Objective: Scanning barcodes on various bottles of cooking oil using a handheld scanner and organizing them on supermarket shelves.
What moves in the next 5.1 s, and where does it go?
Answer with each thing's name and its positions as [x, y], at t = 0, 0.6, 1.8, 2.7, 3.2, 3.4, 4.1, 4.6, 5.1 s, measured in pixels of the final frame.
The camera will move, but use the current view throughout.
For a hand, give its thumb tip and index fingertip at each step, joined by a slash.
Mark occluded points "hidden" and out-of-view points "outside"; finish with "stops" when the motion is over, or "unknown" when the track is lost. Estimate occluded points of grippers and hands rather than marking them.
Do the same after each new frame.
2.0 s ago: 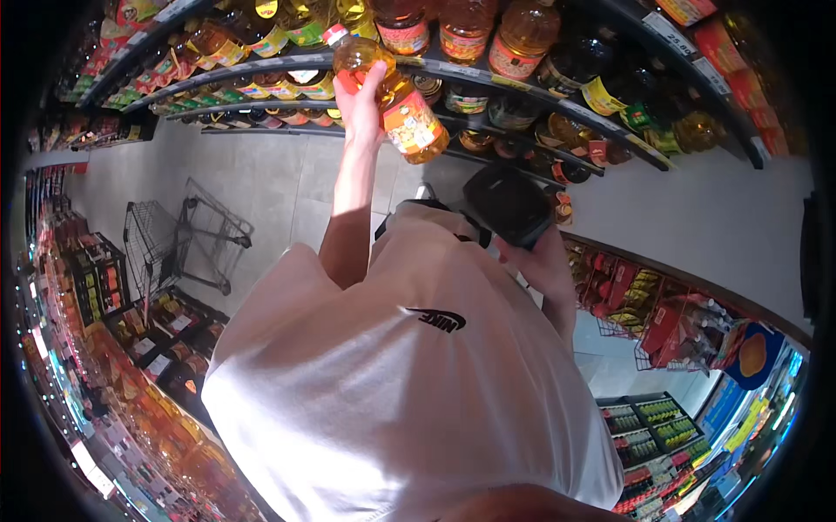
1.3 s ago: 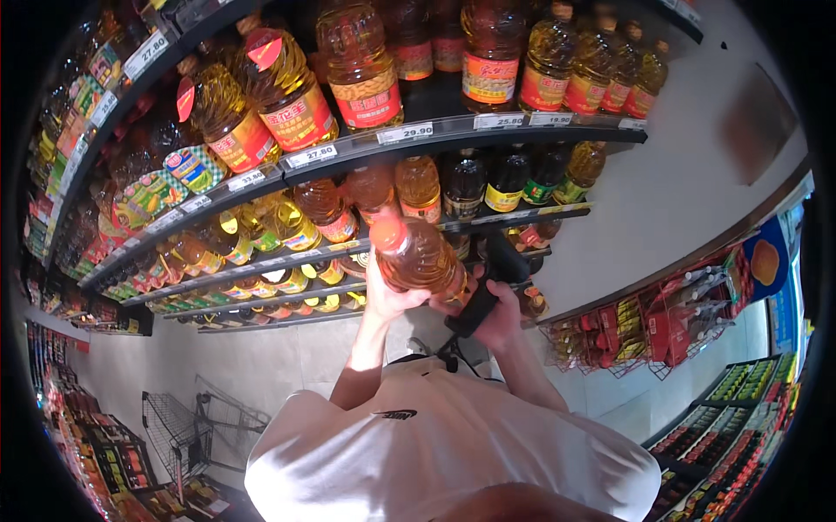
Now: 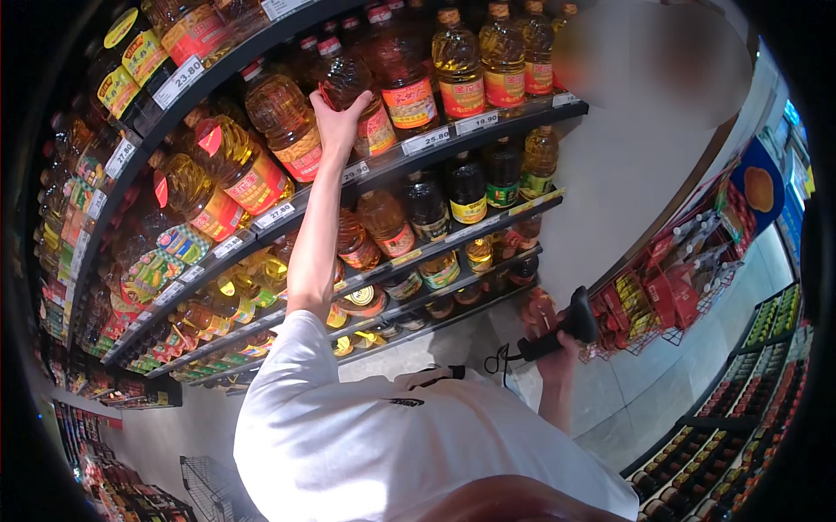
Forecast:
black handheld barcode scanner: [567, 326] [589, 324] [625, 298] [598, 247] [577, 270] [574, 276] [578, 276] [589, 270] [599, 264]
yellow oil bottle with orange cap, handle and red label: [458, 68] [458, 68] [458, 66] [466, 156] [468, 199] [465, 204] [477, 199] [448, 73] [457, 65]
left hand: [367, 94]/[331, 88] [369, 109]/[307, 92] [483, 75]/[421, 60] [429, 156]/[441, 122] [447, 190]/[456, 178] [448, 197]/[451, 183] [456, 192]/[462, 177] [479, 87]/[400, 68] [478, 67]/[422, 56]
right hand: [560, 336]/[557, 313] [577, 338]/[576, 320] [615, 309]/[611, 294] [592, 276]/[584, 260] [579, 302]/[570, 285] [577, 309]/[567, 294] [576, 310]/[568, 293] [584, 303]/[581, 289] [593, 290]/[591, 284]

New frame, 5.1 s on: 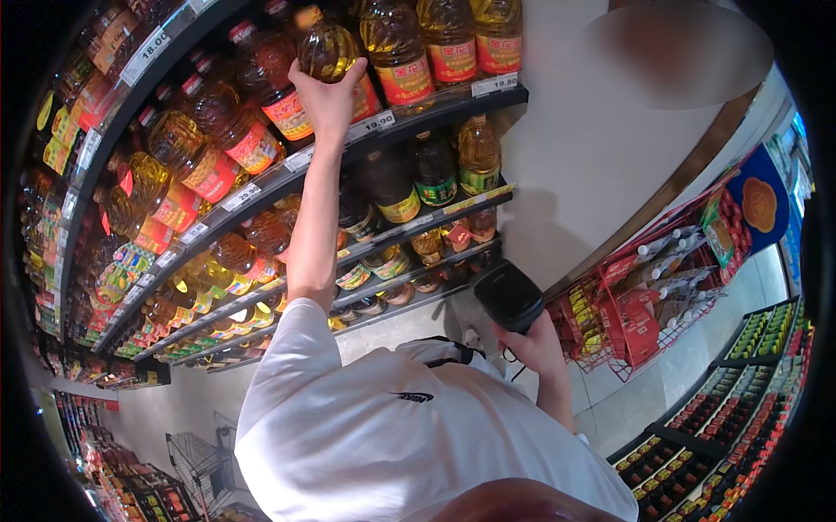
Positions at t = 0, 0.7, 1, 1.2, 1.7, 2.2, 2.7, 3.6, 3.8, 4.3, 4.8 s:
black handheld barcode scanner: [508, 296] [503, 289] [484, 313] [469, 341] [518, 392] [402, 386] [352, 416] [208, 401] [226, 398] [217, 393] [203, 395]
left hand: [362, 62]/[302, 60] [372, 106]/[326, 93] [420, 336]/[413, 334] [419, 440]/[417, 443] [426, 479]/[427, 478] [408, 501]/[408, 499] [333, 501]/[337, 499] [246, 472]/[250, 471] [231, 463]/[237, 464] [200, 438]/[204, 440] [184, 411]/[185, 412]
right hand: [493, 327]/[494, 319] [494, 319]/[496, 311] [482, 339]/[489, 337] [467, 366]/[469, 355] [529, 392]/[534, 388] [405, 397]/[414, 395] [348, 423]/[358, 422] [211, 408]/[217, 406] [229, 406]/[232, 406] [217, 401]/[220, 401] [200, 401]/[205, 402]

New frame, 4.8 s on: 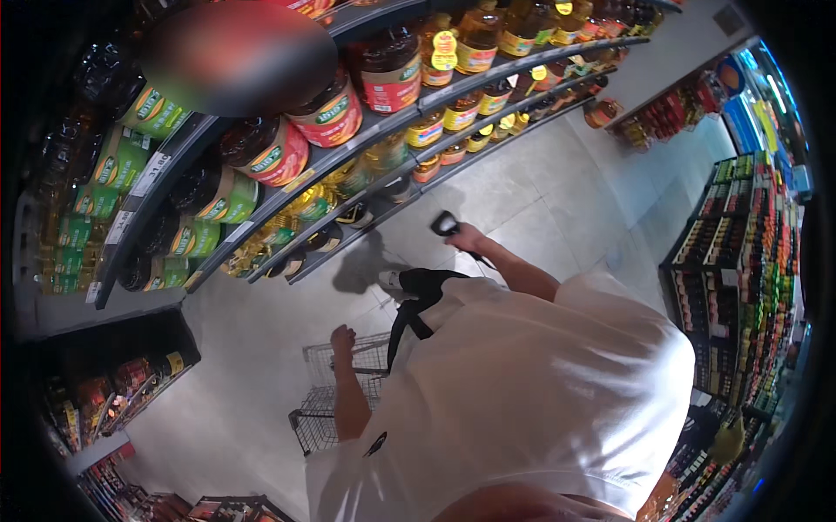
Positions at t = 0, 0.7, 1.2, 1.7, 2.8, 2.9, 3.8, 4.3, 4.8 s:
black handheld barcode scanner: [445, 226] [549, 212] [600, 207] [594, 194] [570, 112] [562, 98] [577, 145] [578, 148] [591, 116]
yellow oil bottle with yellow label and gourd-shaped tag: [438, 52] [438, 52] [438, 49] [434, 49] [499, 122] [499, 137] [484, 157] [482, 155] [486, 57]
left hand: [344, 325]/[346, 327] [446, 239]/[447, 245] [450, 70]/[429, 72] [449, 59]/[406, 61] [476, 144]/[457, 130] [476, 160]/[458, 148] [456, 165]/[451, 155] [452, 163]/[449, 152] [474, 74]/[438, 64]
right hand: [443, 241]/[448, 241] [593, 280]/[590, 276] [594, 211]/[593, 217] [588, 202]/[589, 207] [578, 123]/[576, 120] [578, 111]/[575, 109] [599, 159]/[583, 152] [600, 166]/[587, 158] [603, 137]/[596, 132]

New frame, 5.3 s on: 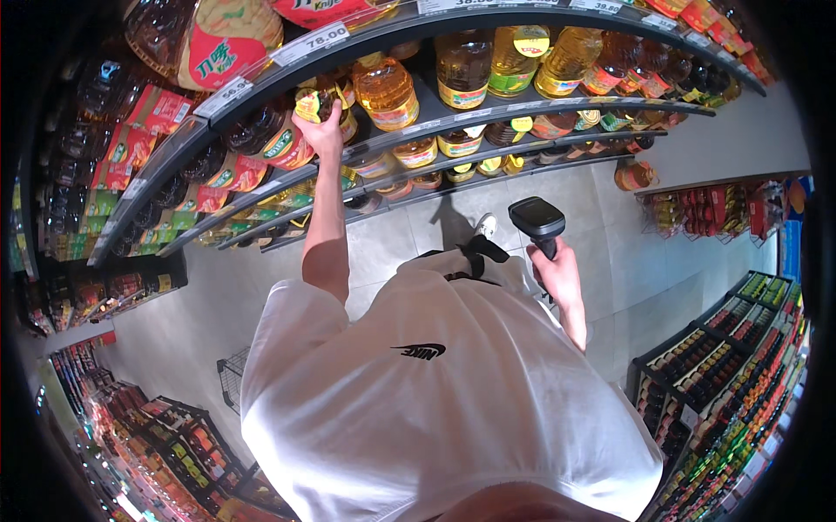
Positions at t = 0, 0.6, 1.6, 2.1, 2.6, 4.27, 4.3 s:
black handheld barcode scanner: [537, 219] [528, 209] [545, 199] [551, 206] [555, 206] [495, 246] [495, 246]
amber oil bottle with yellow cap and yellow-red label: [384, 91] [384, 91] [395, 93] [397, 92] [391, 93] [384, 208] [384, 206]
left hand: [338, 100]/[304, 100] [363, 132]/[326, 140] [403, 62]/[362, 65] [393, 62]/[369, 60] [385, 63]/[357, 74] [331, 169]/[348, 166] [332, 168]/[348, 165]
right hand: [529, 250]/[533, 247] [524, 237]/[527, 234] [538, 225]/[542, 221] [543, 234]/[546, 228] [548, 230]/[549, 225] [504, 278]/[502, 268] [503, 277]/[501, 268]

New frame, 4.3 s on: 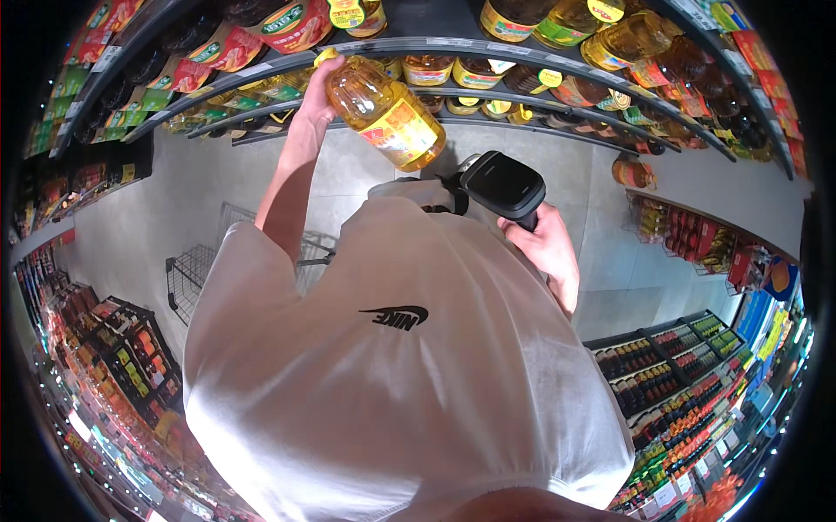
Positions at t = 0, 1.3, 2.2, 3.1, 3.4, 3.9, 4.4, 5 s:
black handheld barcode scanner: [504, 187] [562, 167] [512, 299] [578, 246] [594, 251] [591, 217] [596, 225] [600, 202]
amber oil bottle with yellow cap and yellow-red label: [384, 112] outside outside stops
dark oil bottle with yellow cap and yellow-green label: [516, 16] [516, 16] [516, 16] [516, 16] [498, 3] [530, 3] [524, 1] [532, 36]
left hand: [337, 57]/[356, 60] outside [414, 162]/[408, 159] outside outside [524, 9]/outside outside outside
right hand: [504, 223]/[503, 213] [557, 199]/[559, 188] [504, 289]/[507, 287] [569, 247]/[566, 255] [583, 255]/[583, 260] [582, 217]/[577, 221] [587, 228]/[585, 234] [593, 207]/[589, 214]

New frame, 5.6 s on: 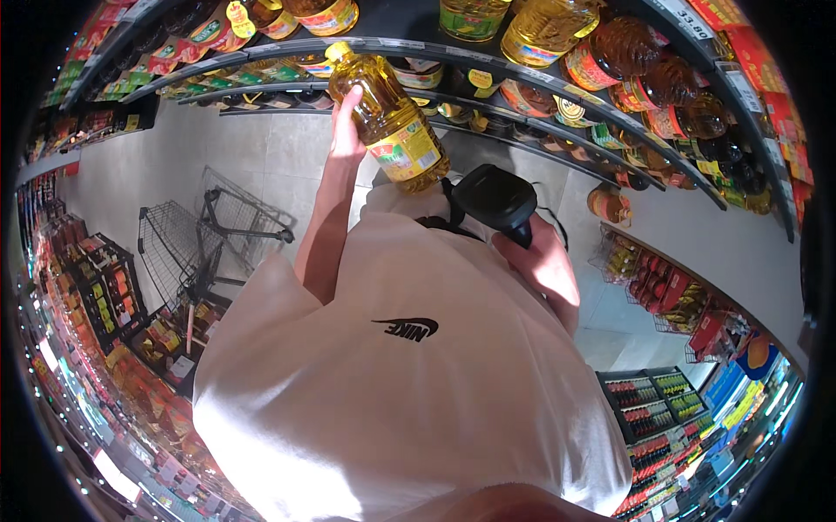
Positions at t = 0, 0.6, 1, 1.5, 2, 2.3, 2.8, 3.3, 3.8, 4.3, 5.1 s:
black handheld barcode scanner: [496, 200] [506, 203] [518, 182] [490, 140] [487, 135] [506, 153] [538, 203] [536, 203] [566, 202] [541, 195] [524, 206]
dark oil bottle with yellow cap and yellow-green label: [389, 120] [372, 124] [358, 7] outside outside outside outside stops
yellow oil bottle with green label and round tag: [473, 17] [473, 17] [473, 17] [473, 17] [473, 17] [473, 17] [473, 17] outside [467, 7] [426, 65] [430, 105]
left hand: [355, 90]/[359, 78] [329, 98]/[344, 84] [384, 33]/outside [393, 6]/outside outside outside [425, 5]/outside outside [478, 18]/outside [410, 33]/[400, 27] [418, 70]/[410, 62]
right hand: [499, 235]/[503, 223] [497, 243]/[502, 231] [509, 219]/[515, 200] [482, 174]/[494, 162] [477, 166]/[487, 155] [494, 182]/[505, 179] [529, 232]/[536, 229] [529, 232]/[534, 223] [556, 228]/[560, 225] [538, 228]/[540, 214] [522, 242]/[527, 227]

